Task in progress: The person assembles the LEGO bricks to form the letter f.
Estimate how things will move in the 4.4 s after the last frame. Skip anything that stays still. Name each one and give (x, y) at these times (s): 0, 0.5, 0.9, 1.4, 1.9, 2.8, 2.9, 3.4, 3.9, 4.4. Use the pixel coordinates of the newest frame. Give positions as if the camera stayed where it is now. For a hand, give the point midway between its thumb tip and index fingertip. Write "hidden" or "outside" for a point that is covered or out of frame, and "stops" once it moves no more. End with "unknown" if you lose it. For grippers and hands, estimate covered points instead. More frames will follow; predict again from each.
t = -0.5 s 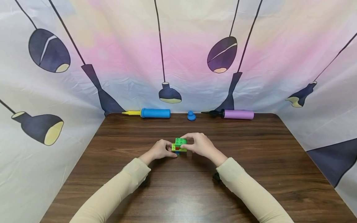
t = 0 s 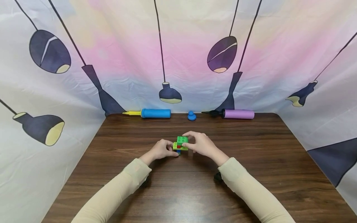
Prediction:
multicolored LEGO brick assembly: (180, 146) (184, 143) (188, 142) (190, 143) (191, 142) (191, 145) (191, 146) (190, 148) stops
left hand: (172, 154) (176, 150) (179, 149) (181, 151) (182, 152) (182, 154) (183, 155) (183, 158) stops
right hand: (178, 141) (184, 137) (189, 134) (190, 135) (192, 134) (192, 139) stops

